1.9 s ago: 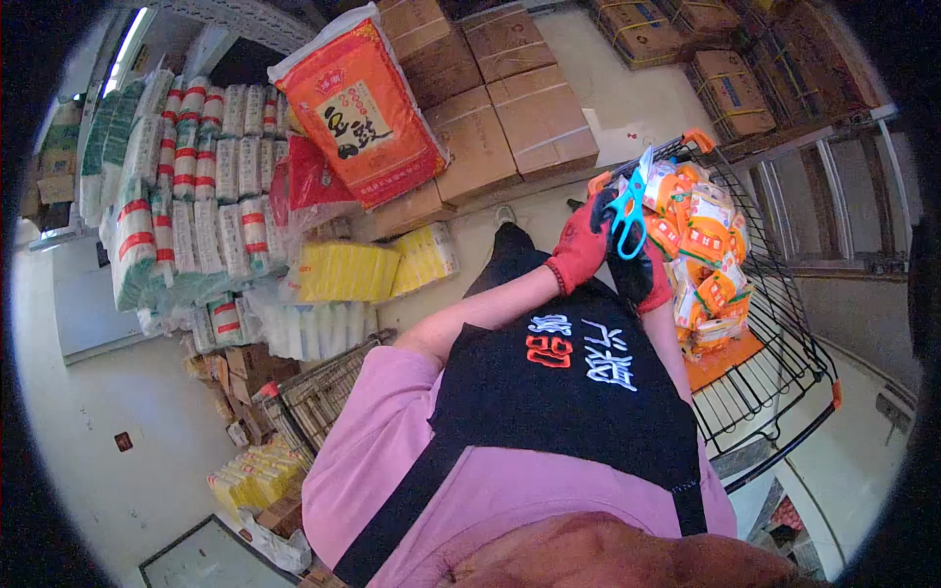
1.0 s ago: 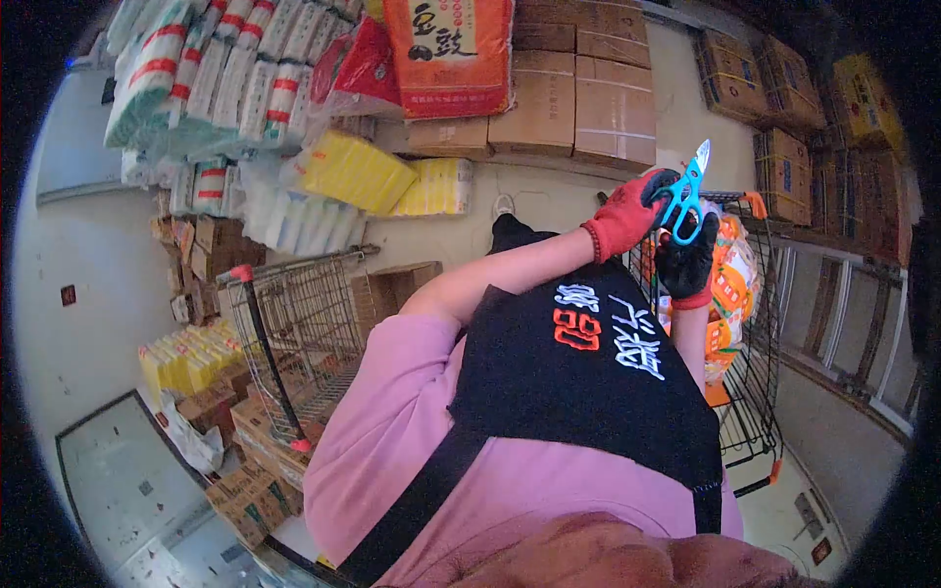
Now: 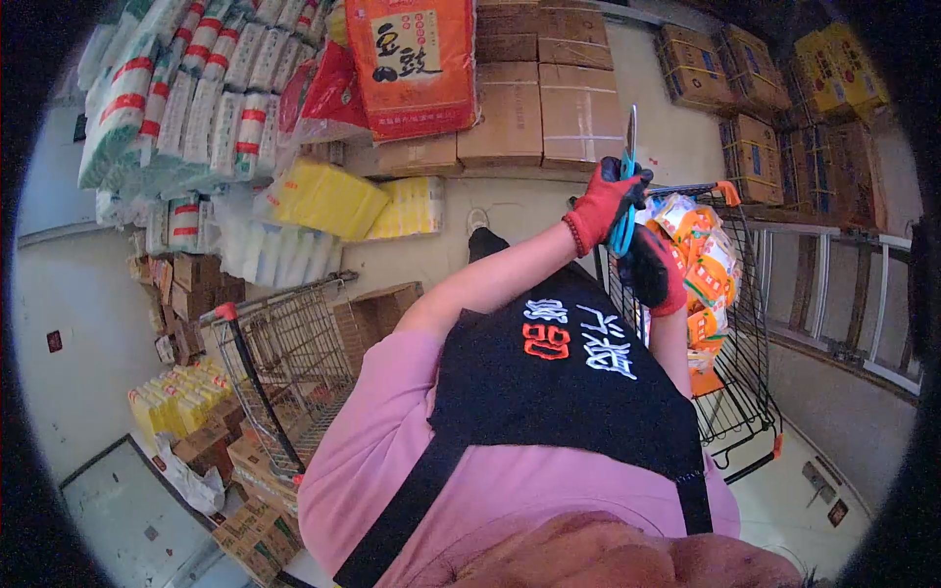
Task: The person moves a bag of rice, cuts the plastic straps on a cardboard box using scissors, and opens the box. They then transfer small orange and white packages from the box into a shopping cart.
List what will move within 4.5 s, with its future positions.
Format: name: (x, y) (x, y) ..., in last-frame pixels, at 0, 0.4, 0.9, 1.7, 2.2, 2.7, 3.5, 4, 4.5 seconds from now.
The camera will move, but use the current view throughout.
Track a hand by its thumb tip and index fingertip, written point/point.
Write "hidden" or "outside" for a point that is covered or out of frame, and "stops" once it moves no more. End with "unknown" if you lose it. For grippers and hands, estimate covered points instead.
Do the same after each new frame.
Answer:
blue-handled scissors: (628, 184) (652, 197) (658, 203) (654, 181) (673, 174) (670, 171) (664, 170) (662, 168) (566, 159)
large orange and red sack: (412, 56) (412, 56) (412, 56) (425, 13) (424, 22) (416, 27) (430, 29) (444, 40) (444, 40)
left hand: (646, 180)/(638, 175) (651, 211)/(641, 192) (661, 220)/(651, 192) outside outside outside outside (530, 19)/outside (523, 16)/outside
right hand: (629, 247)/(623, 231) (617, 241)/(621, 223) (628, 246)/(628, 227) (639, 180)/(648, 197) (658, 176)/(667, 192) (657, 175)/(668, 191) (654, 174)/(668, 187) (651, 174)/(663, 184) (556, 159)/(571, 179)

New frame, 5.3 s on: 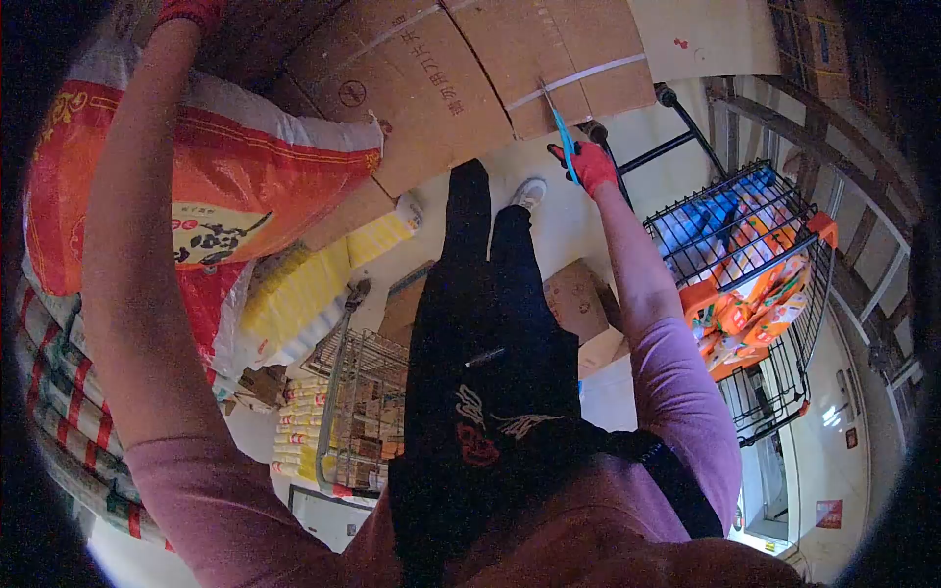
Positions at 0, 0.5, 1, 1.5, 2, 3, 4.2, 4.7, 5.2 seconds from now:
blue-handled scissors: (563, 135) (545, 69) (523, 27) (590, 175) (604, 168) (593, 181) (563, 144) (573, 169) (580, 150)
right hand: (550, 152)/(570, 160) (535, 86)/(569, 89) (514, 46)/(546, 53) (572, 196)/(608, 196) (586, 199)/(627, 191) (572, 197)/(602, 207) (542, 150)/(583, 148) (555, 182)/(592, 188) (561, 164)/(592, 174)

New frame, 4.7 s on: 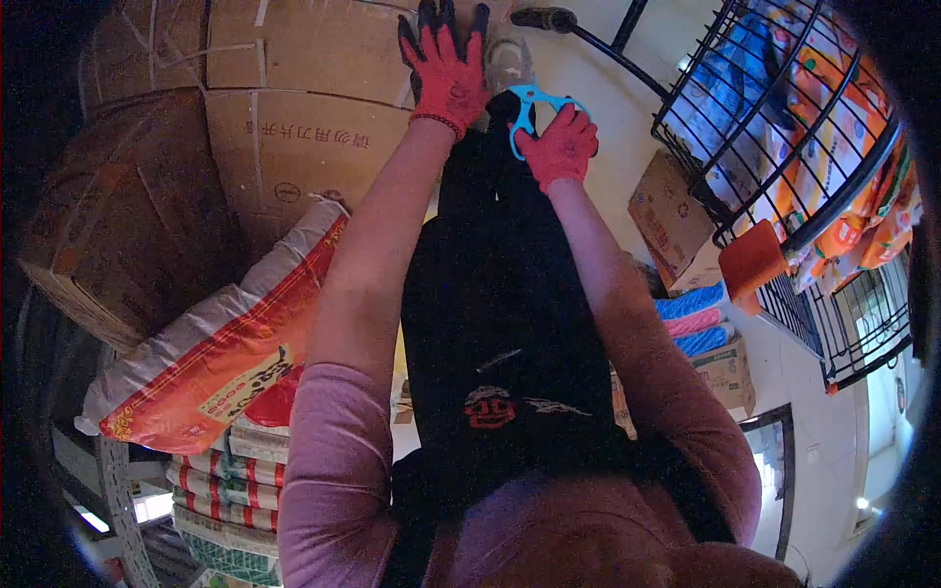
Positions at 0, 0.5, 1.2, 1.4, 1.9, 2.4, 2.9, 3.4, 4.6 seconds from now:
blue-handled scissors: (529, 101) (516, 76) (554, 106) (544, 123) (535, 74) (560, 90) (586, 83) (575, 62) (494, 34)
cardboard box of orange and white packets: (324, 44) (324, 44) (324, 44) (324, 44) (324, 44) (324, 44) (324, 44) (351, 47) (357, 69)
left hand: (485, 83)/(469, 30) (476, 73)/(470, 26) (485, 86)/(464, 34) (485, 88)/(462, 33) (482, 82)/(457, 38) (482, 84)/(452, 34) (490, 67)/(501, 42) (509, 52)/(501, 35) (525, 69)/(520, 70)
right hand: (517, 132)/(571, 107) (505, 111)/(554, 92) (543, 139)/(566, 137) (539, 149)/(542, 146) (541, 100)/(537, 106) (571, 115)/(552, 129) (579, 110)/(569, 111) (562, 93)/(556, 99) (520, 60)/(493, 48)

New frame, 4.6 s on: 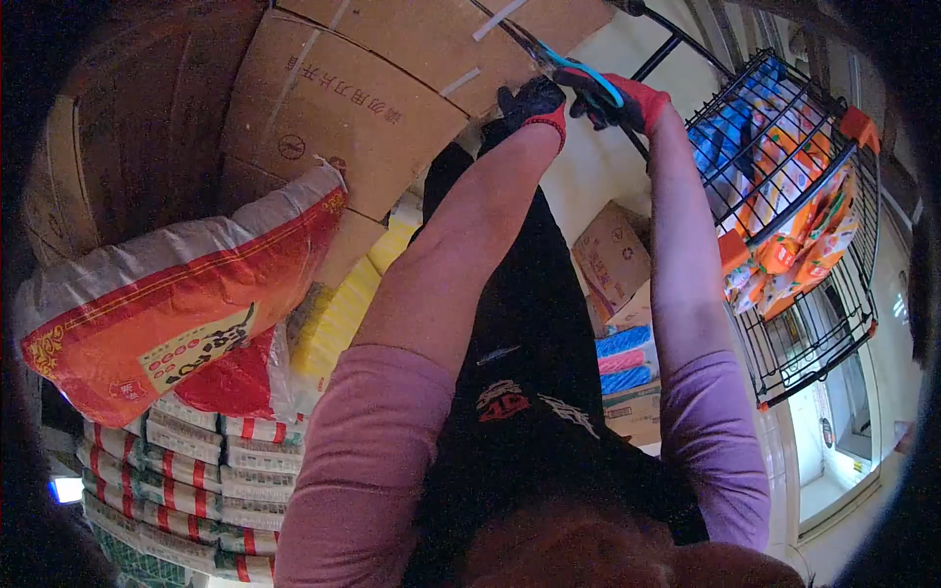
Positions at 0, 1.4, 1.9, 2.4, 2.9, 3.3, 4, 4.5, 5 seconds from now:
blue-handled scissors: (566, 65) (412, 40) (374, 13) hidden hidden hidden outside hidden hidden
cardboard box of orange and white packets: (463, 44) (395, 45) (404, 45) (372, 47) (384, 43) (381, 41) (386, 40) (236, 132) (372, 35)
left hand: (558, 99)/(550, 100) (444, 129)/(403, 100) (433, 109)/(391, 94) (438, 108)/(386, 99) (441, 104)/(384, 99) (444, 103)/(381, 95) (434, 111)/(380, 96) (360, 163)/(283, 122) unknown
right hand: (581, 89)/(557, 74) (401, 81)/(458, 62) (361, 46)/(420, 18) outside outside outside (395, 21)/(414, 27) unknown

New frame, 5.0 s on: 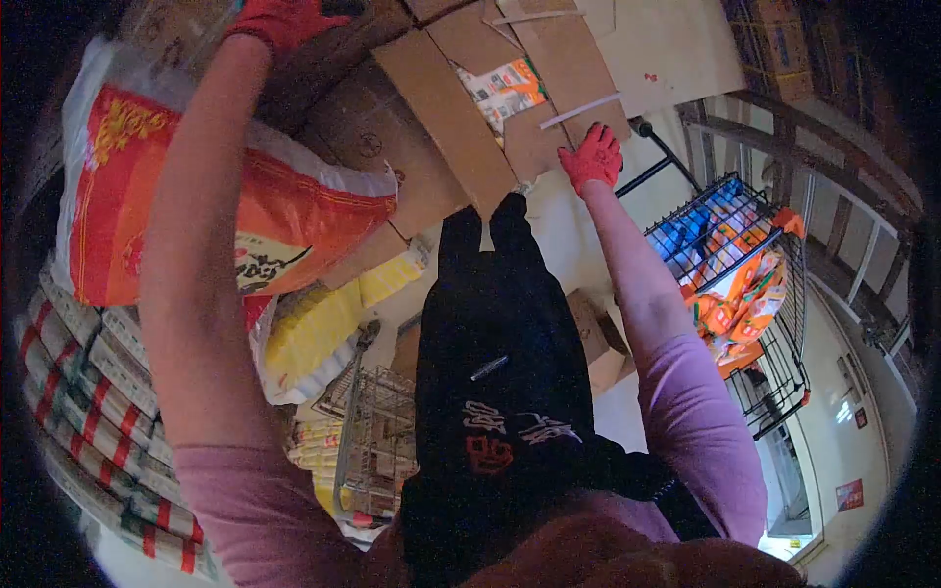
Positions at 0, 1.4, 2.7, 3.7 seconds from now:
cardboard box of orange and white packets: (507, 96) (528, 110) (543, 111) (544, 102)
left hand: (350, 14)/outside (288, 42)/outside (333, 17)/outside (340, 17)/outside
right hand: (560, 151)/(598, 124) (640, 66)/(646, 70) (563, 191)/(585, 196) (576, 47)/(585, 43)

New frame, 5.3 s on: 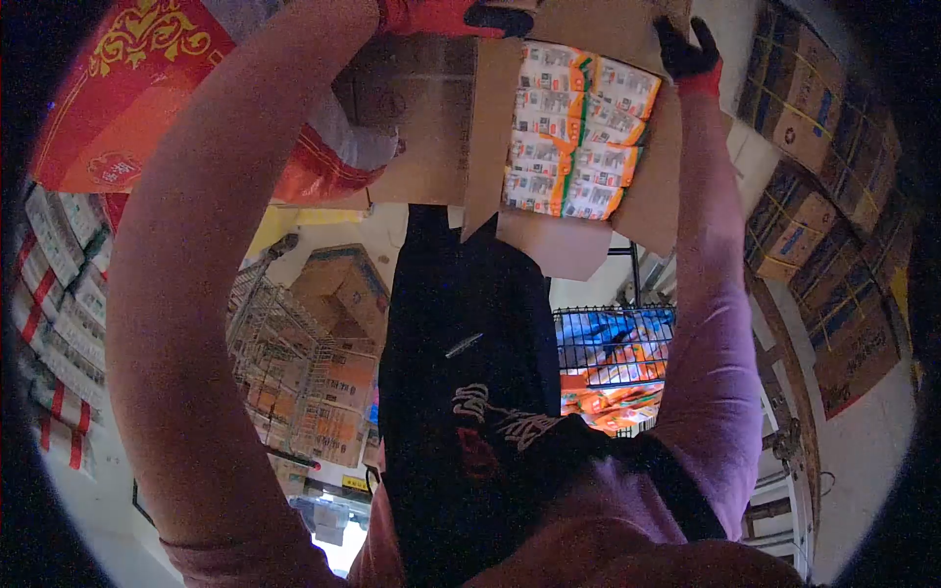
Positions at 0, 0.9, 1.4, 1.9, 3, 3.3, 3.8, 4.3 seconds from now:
black shopping cart with orange corners: (617, 367) (617, 367) (606, 402) (598, 407) (596, 394) stops
small orange and white packet: (547, 66) (547, 66) (547, 66) (547, 66) (547, 66) (547, 66) (547, 66) (626, 91)
left hand: (508, 26)/outside (493, 25)/outside (505, 173)/(555, 132) (546, 344)/(579, 331) (549, 192)/(578, 156) (565, 151)/(579, 103) (562, 167)/(567, 120) (623, 144)/(643, 106)
right hand: (684, 29)/(676, 19) (612, 366)/(654, 375) (555, 381)/(578, 379) (558, 386)/(575, 382) (559, 384)/(575, 383) (560, 385)/(581, 382) stops

